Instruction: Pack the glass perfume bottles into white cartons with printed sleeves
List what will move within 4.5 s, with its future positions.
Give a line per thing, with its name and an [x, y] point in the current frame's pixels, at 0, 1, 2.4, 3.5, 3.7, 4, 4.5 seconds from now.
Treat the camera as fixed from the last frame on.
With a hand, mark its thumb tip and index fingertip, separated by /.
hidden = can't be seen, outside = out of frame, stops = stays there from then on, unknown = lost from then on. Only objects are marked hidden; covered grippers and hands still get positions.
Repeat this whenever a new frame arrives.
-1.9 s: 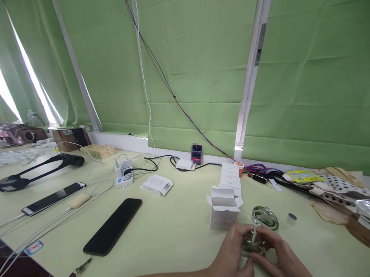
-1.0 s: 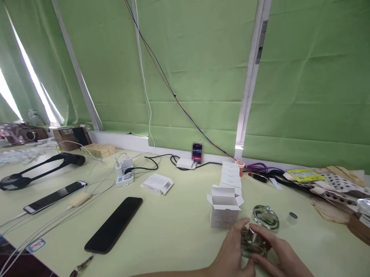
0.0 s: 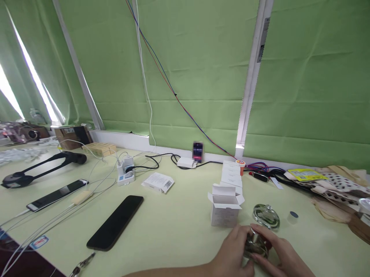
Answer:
glass perfume bottle with silver cap: [256, 245] [253, 242] [226, 208] [225, 214] [224, 213] [223, 208] hidden
white perfume carton with flower print: [225, 211] [225, 211] [224, 219] [227, 221] [226, 219] [226, 217] [227, 215]
left hand: [252, 267]/[258, 236] [219, 215]/[204, 187] [213, 223]/[220, 198] [215, 226]/[225, 208] [214, 225]/[222, 208] [218, 222]/[221, 203] [220, 220]/[219, 201]
right hand: [259, 251]/[252, 227] [261, 235]/[255, 211] [236, 212]/[222, 199] [239, 216]/[227, 215] [240, 213]/[228, 215] [238, 210]/[224, 209] [239, 199]/[237, 201]

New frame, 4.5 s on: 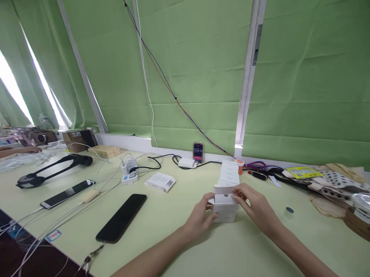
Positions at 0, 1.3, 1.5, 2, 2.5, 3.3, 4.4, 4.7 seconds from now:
left hand: [218, 215]/[217, 198] [217, 211]/[211, 196] [217, 212]/[219, 199] [217, 211]/[218, 200] [219, 216]/[221, 205] [220, 216]/[218, 202] [215, 209]/[218, 205] [215, 210]/[218, 206]
right hand: [235, 195]/[233, 197] [232, 199]/[227, 196] [232, 200]/[226, 197] [238, 187]/[235, 186] [229, 201]/[222, 197] [229, 199]/[220, 196] [229, 201]/[219, 196] [230, 202]/[218, 196]

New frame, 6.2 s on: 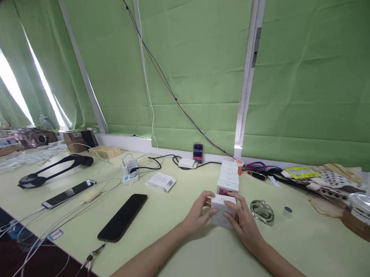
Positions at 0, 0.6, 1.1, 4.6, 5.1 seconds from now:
white perfume carton with flower print: [223, 212] [218, 222] [219, 215] hidden [223, 199]
left hand: [217, 211]/[217, 199] [214, 216]/[213, 205] [217, 223]/[218, 197] [187, 167]/[186, 163] [182, 168]/[184, 162]
right hand: [228, 212]/[223, 203] [229, 227]/[220, 203] [225, 218]/[224, 201] unknown

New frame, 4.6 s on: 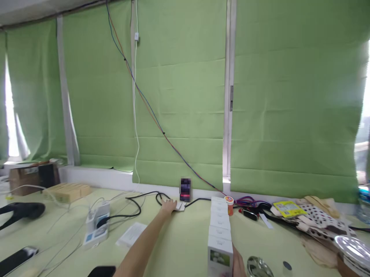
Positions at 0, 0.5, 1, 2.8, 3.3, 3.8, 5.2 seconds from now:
white perfume carton with flower print: hidden [221, 264] [220, 260] outside stops
white perfume carton with flower print: [132, 235] [132, 235] [132, 235] outside outside outside outside
plain white cardboard liner: [179, 206] [175, 208] [178, 213] outside stops
left hand: [176, 211]/[175, 205] [170, 213]/[172, 205] [175, 212]/[175, 207] outside outside/[209, 256] [177, 263]/outside unknown

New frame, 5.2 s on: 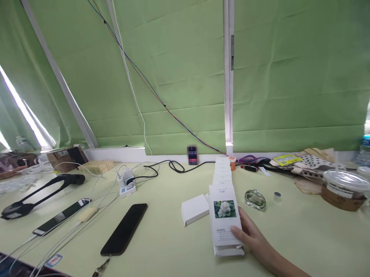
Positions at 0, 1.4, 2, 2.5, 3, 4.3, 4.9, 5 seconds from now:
white perfume carton with flower print: [225, 218] [229, 210] [231, 202] [233, 201] [225, 197] stops
right hand: [232, 226]/[225, 211] [235, 215]/[233, 201] [238, 210]/[242, 193] [240, 218]/[244, 188] [243, 210]/[233, 199] [250, 210]/[238, 202] [240, 215]/[234, 203] [239, 215]/[234, 201]

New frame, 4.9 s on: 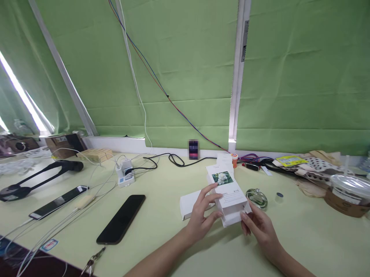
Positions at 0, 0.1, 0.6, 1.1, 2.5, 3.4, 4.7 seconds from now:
white perfume carton with flower print: [228, 192] [228, 192] [227, 191] [227, 194] [222, 226] [223, 221] [223, 225]
left hand: [221, 214]/[222, 197] [221, 213]/[222, 197] [219, 209]/[221, 196] [220, 209]/[221, 197] [222, 258]/[228, 212] [228, 240]/[232, 209] [231, 252]/[231, 212]
right hand: [242, 212]/[235, 200] [240, 212]/[235, 197] [238, 214]/[234, 195] [242, 208]/[236, 197] [235, 221]/[225, 217] [236, 210]/[234, 212] [233, 215]/[233, 213]

